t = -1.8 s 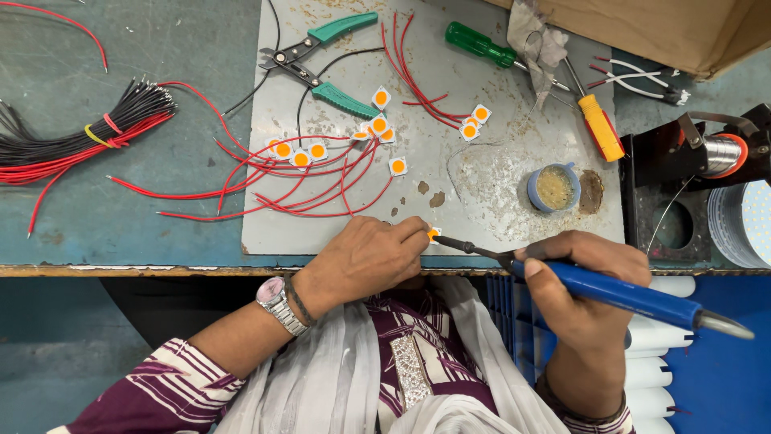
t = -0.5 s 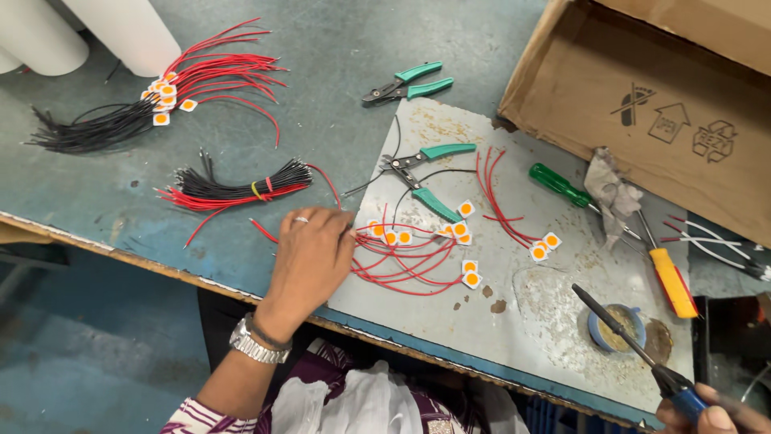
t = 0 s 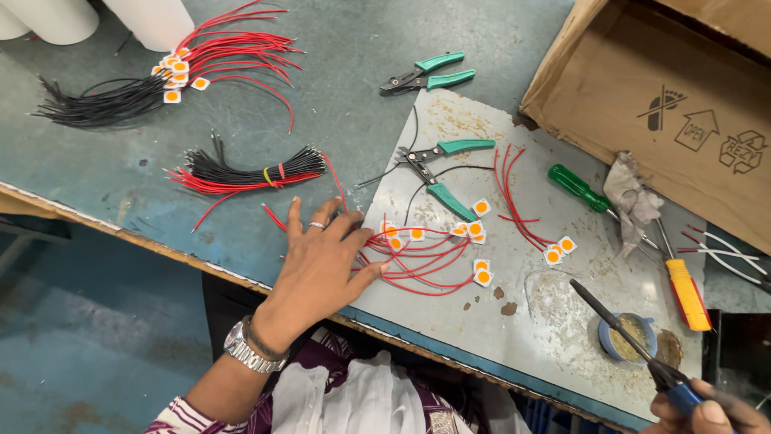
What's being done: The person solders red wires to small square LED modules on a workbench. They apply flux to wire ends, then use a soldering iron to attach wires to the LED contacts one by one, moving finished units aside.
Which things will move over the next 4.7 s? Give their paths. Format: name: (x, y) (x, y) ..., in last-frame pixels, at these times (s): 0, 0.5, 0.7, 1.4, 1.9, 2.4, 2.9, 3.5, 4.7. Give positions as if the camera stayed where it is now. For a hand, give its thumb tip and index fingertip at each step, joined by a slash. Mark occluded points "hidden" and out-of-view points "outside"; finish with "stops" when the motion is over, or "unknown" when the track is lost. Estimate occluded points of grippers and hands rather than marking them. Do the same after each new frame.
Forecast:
blue soldering iron: (666, 377) (682, 408) (686, 417) (675, 412) (663, 391) (667, 391) (661, 393) (662, 390) (694, 411)
bunch of LED modules with red wires: (410, 247) (438, 248) (440, 258) (459, 224) (444, 198) (484, 141) (379, 201) (385, 224) (363, 211)
left hand: (383, 267)/(368, 231) (437, 260)/(423, 240) (464, 305)/(437, 245) (448, 233)/(446, 219) (484, 201)/(474, 204) (478, 152)/(455, 149) (372, 198)/(372, 187) (431, 259)/(412, 235) (361, 225)/(359, 210)
right hand: (705, 396)/(701, 383) (714, 426)/(693, 422) outside/(694, 432) (700, 427)/(688, 423) (692, 395)/(683, 381) (694, 387)/(692, 371) (693, 409)/(683, 407) (688, 414)/(679, 411) outside/(719, 431)

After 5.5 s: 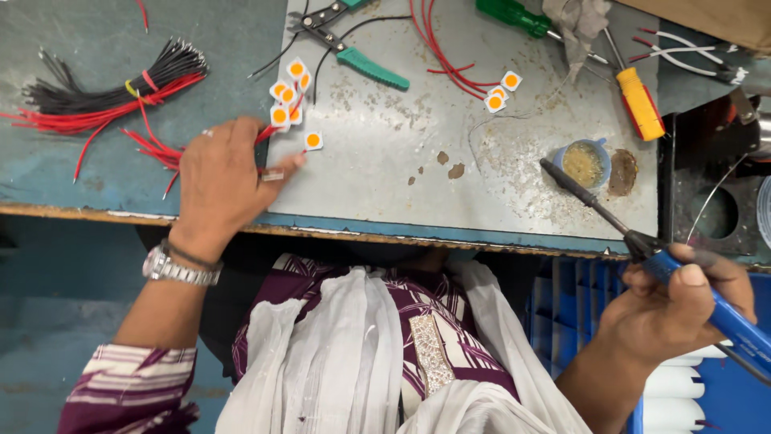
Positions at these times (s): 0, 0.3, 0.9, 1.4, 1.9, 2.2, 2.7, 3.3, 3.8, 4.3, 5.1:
blue soldering iron: (660, 263) (648, 251) (648, 214) (753, 270) outside outside outside stops
bunch of LED modules with red wires: (267, 128) (271, 166) (371, 140) (466, 92) (474, 103) (497, 5) (450, 22) (522, 126) (447, 192) (435, 193) (437, 166)
left hand: (295, 154)/(258, 137) (291, 176)/(256, 178) (362, 152)/(352, 139) (455, 107)/(456, 91) (447, 104)/(441, 103) (484, 25)/(465, 23) (461, 68)/(466, 49) (467, 208)/(456, 136) (366, 117)/(440, 110) (415, 97)/(443, 132) (437, 59)/(484, 99)
right hand: (697, 272)/(689, 262) (683, 262)/(679, 253) (663, 226)/(654, 214) (745, 285)/(739, 273) outside outside (614, 222)/(610, 194) (533, 150)/(496, 159) (488, 204)/(484, 240) (453, 202)/(457, 234) (433, 168)/(438, 191)

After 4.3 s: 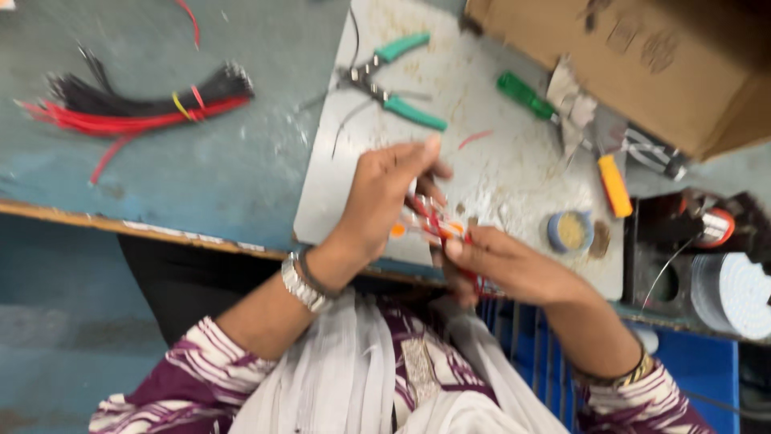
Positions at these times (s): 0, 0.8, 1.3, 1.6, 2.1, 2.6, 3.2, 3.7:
bunch of LED modules with red wires: (443, 235) (452, 213) (568, 222) (437, 202) (433, 203) (441, 202) stops
teal-handled wire stripper: (381, 80) (381, 80) (381, 80) (381, 80) (381, 80) (381, 80) (390, 71) outside
loose black wire: (341, 78) (341, 78) (341, 78) (341, 78) (341, 78) (341, 78) (358, 54) (352, 105)
left hand: (432, 147)/(447, 179) (462, 121)/(490, 158) (367, 108)/(397, 99) (333, 140)/(354, 150) (316, 131)/(314, 123) (326, 116)/(316, 100) (371, 111)/(344, 84) (328, 117)/(329, 121)
right hand: (450, 243)/(447, 273) (439, 211)/(435, 231) (542, 230)/(512, 232) (426, 214)/(432, 211) (419, 213)/(436, 181) (456, 167)/(469, 143) (429, 106)/(432, 84) (410, 27)/(416, 4)

